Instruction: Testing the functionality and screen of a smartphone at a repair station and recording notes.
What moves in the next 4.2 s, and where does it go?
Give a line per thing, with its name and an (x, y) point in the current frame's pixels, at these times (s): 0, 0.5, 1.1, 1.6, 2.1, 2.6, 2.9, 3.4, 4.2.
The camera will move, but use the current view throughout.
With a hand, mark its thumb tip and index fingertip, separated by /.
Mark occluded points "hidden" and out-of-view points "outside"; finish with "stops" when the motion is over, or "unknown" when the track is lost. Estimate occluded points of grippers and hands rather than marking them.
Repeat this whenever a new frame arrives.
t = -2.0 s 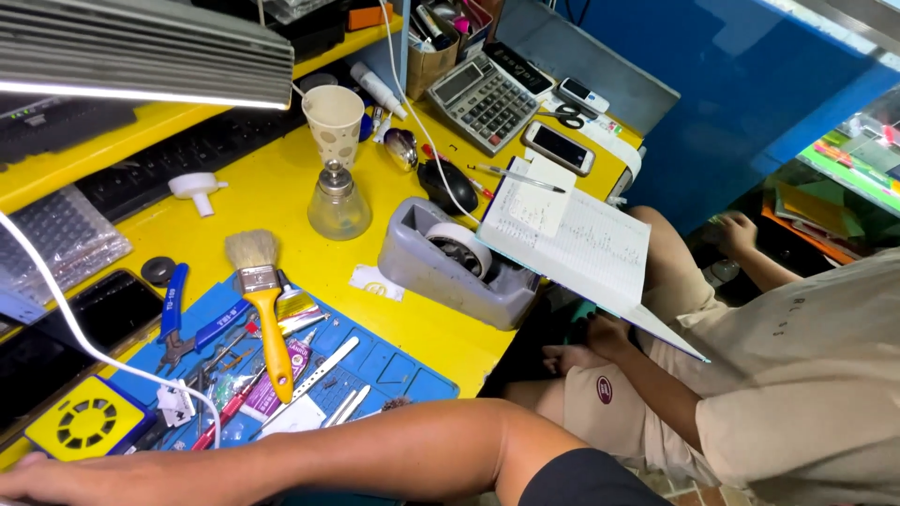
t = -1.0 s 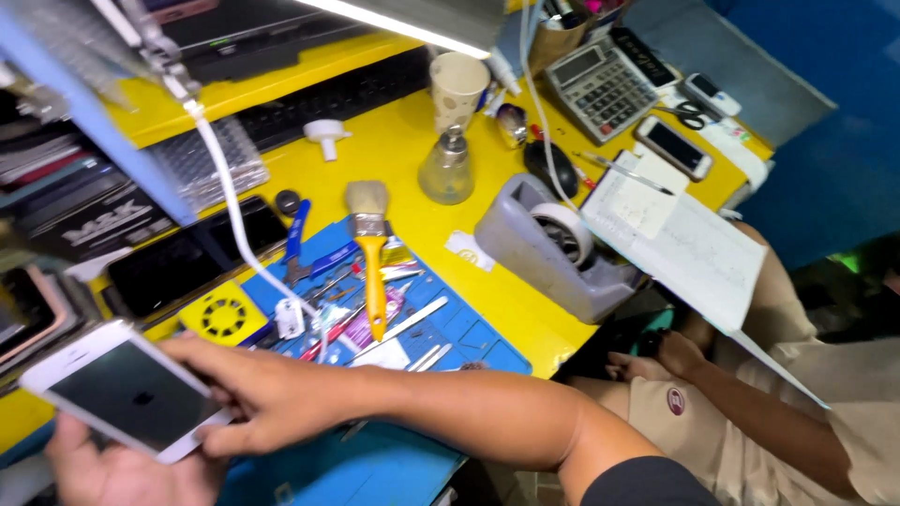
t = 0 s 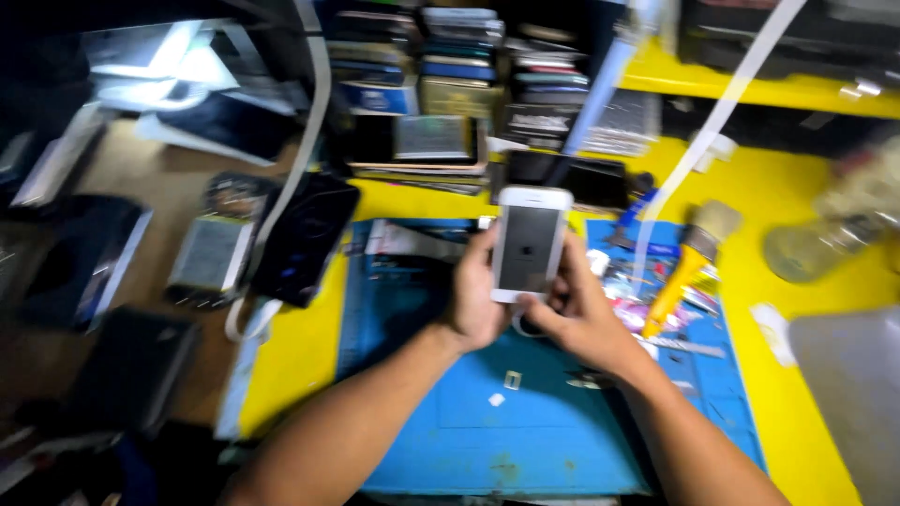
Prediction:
left hand: (506, 228)/(536, 225) (505, 222)/(552, 238) (510, 222)/(548, 233) (506, 225)/(553, 242) (504, 230)/(550, 237) (502, 225)/(559, 243) (498, 227)/(554, 241) (503, 230)/(548, 231) (481, 225)/(537, 226)
right hand: (520, 296)/(533, 224) (526, 300)/(540, 236) (530, 300)/(546, 237) (526, 304)/(543, 236) (526, 304)/(541, 232) (528, 304)/(544, 227) (528, 307)/(542, 230) (524, 306)/(543, 228) (541, 308)/(537, 230)

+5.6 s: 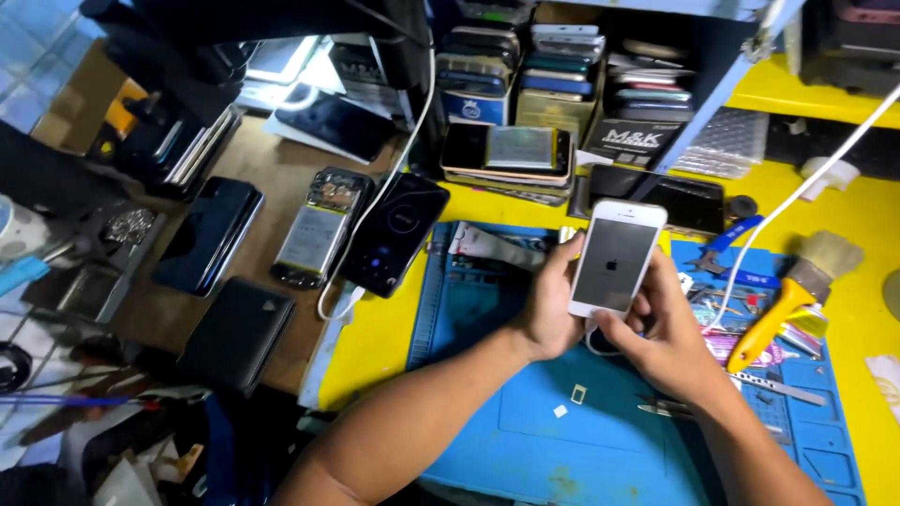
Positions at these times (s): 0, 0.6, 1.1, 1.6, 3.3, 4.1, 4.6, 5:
white iPhone: (616, 260) (615, 264) (615, 266) (600, 265) (599, 271) (598, 265) (606, 267) (606, 268)
left hand: (562, 238)/(596, 242) (584, 238)/(641, 262) (581, 240)/(643, 274) (575, 236)/(626, 250) unknown
right hand: (597, 314)/(616, 238) (600, 315)/(623, 240) (600, 320)/(625, 244) (598, 316)/(625, 239) (602, 320)/(603, 244) (606, 328)/(611, 250) (622, 324)/(626, 249) (617, 327)/(627, 250)

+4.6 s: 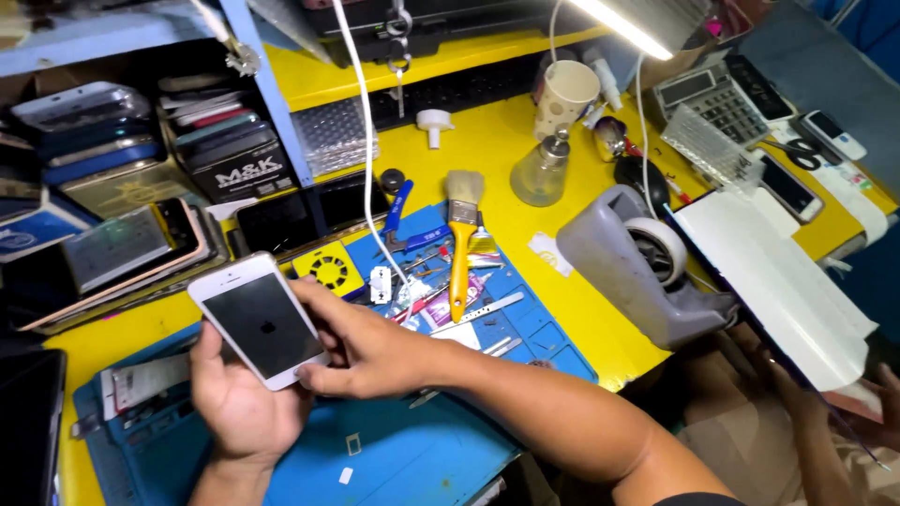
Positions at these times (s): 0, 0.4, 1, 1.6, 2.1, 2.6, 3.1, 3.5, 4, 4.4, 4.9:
white iPhone: (262, 322) (264, 323) (262, 323) (255, 318) (201, 309) (211, 293) (210, 282) (218, 310) (234, 299) (253, 290) (238, 309)
left hand: (209, 319)/(280, 281) (208, 322)/(287, 288) (208, 322)/(288, 289) (193, 315)/(284, 280) (137, 318)/(250, 276) (149, 285)/(236, 270) (147, 280)/(239, 255) (148, 312)/(269, 276) (171, 295)/(292, 264) (195, 284)/(312, 256) (178, 307)/(299, 279)
right hand: (298, 375)/(267, 294) (302, 377)/(270, 293) (298, 378)/(270, 297) (302, 340)/(288, 251) (394, 235)/(389, 223) unknown

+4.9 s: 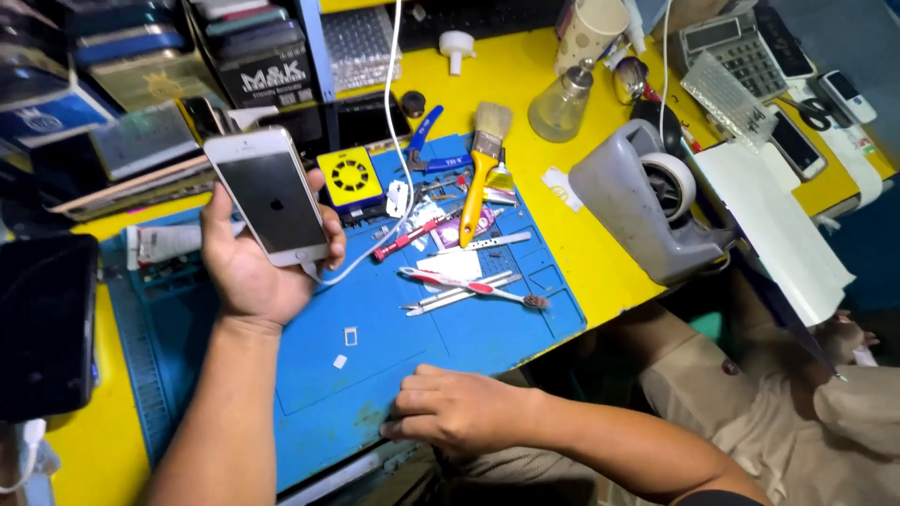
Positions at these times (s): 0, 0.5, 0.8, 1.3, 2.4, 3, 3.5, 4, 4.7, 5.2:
white iPhone: (270, 198) (261, 204) (258, 196) (267, 193) (311, 208) (306, 216) (310, 216) (320, 215) (319, 217) (308, 215)
red and white toothbrush: (472, 285) (472, 285) (472, 285) (433, 263) (464, 207) stops
left hand: (217, 185)/(326, 179) (202, 193)/(310, 173) (196, 187)/(307, 168) (203, 183)/(306, 159) (266, 198)/(345, 189) (256, 204)/(331, 198) (256, 205)/(336, 200) (271, 204)/(345, 199) (284, 206)/(332, 188) (262, 200)/(339, 192)
right hand: (407, 427)/(383, 430) outside/(447, 505) (473, 469)/(490, 465) (465, 270)/(440, 260) (342, 230)/(314, 184) (333, 262)/(312, 208) (342, 260)/(319, 207) (339, 270)/(313, 212) (344, 258)/(315, 207) (344, 255)/(317, 205)

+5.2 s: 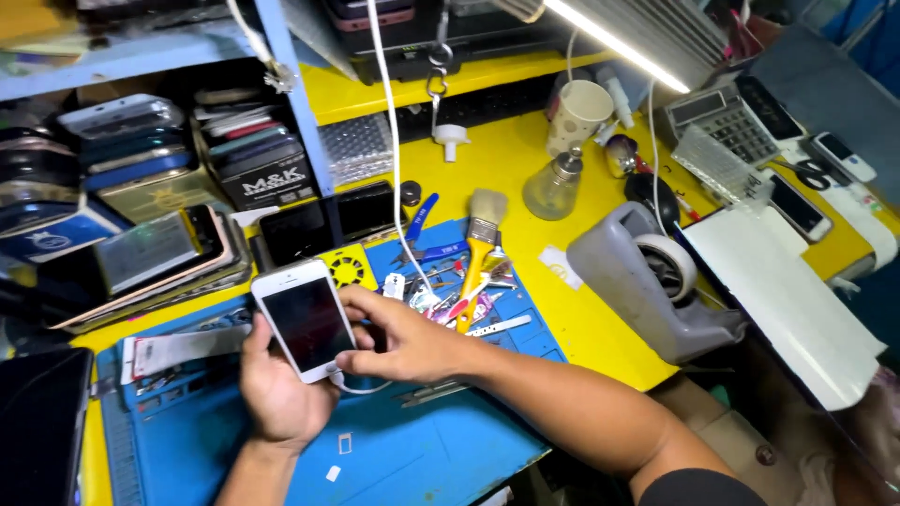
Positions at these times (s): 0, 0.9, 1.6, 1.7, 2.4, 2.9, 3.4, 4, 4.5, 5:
white iPhone: (307, 322) (317, 321) (330, 318) (332, 320) (332, 322) (326, 324) (327, 322) (327, 328) (315, 329) (331, 325)
left hand: (260, 314)/(338, 293) (253, 312)/(351, 307) (282, 320)/(361, 309) (280, 320)/(363, 313) (286, 322)/(362, 311) (275, 322)/(356, 310) (281, 324)/(330, 292) (283, 324)/(330, 291) (273, 327)/(330, 289) (280, 324)/(332, 298)
right hand: (343, 361)/(316, 310) (347, 380)/(319, 315) (351, 380)/(327, 306) (353, 381)/(328, 306) (352, 381)/(331, 309) (343, 384)/(320, 311) (339, 348)/(315, 320) (334, 349)/(316, 324) (337, 356)/(316, 321) (355, 344)/(333, 319)

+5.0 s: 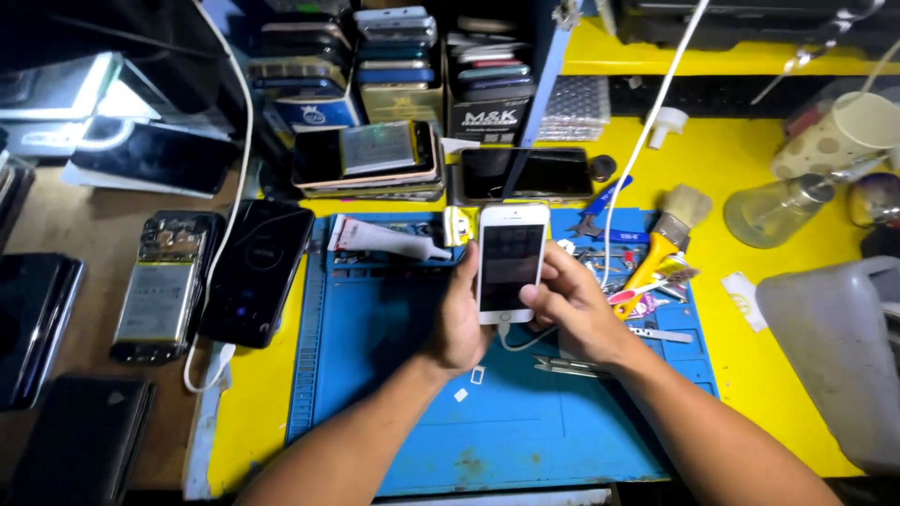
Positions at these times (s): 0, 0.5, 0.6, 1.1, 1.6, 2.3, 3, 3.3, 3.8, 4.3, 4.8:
right hand: (524, 290)/(510, 259) (526, 288)/(509, 257) (525, 292)/(511, 260) (530, 281)/(515, 259) (519, 298)/(507, 266) (516, 297)/(509, 267) (520, 308)/(505, 265) stops

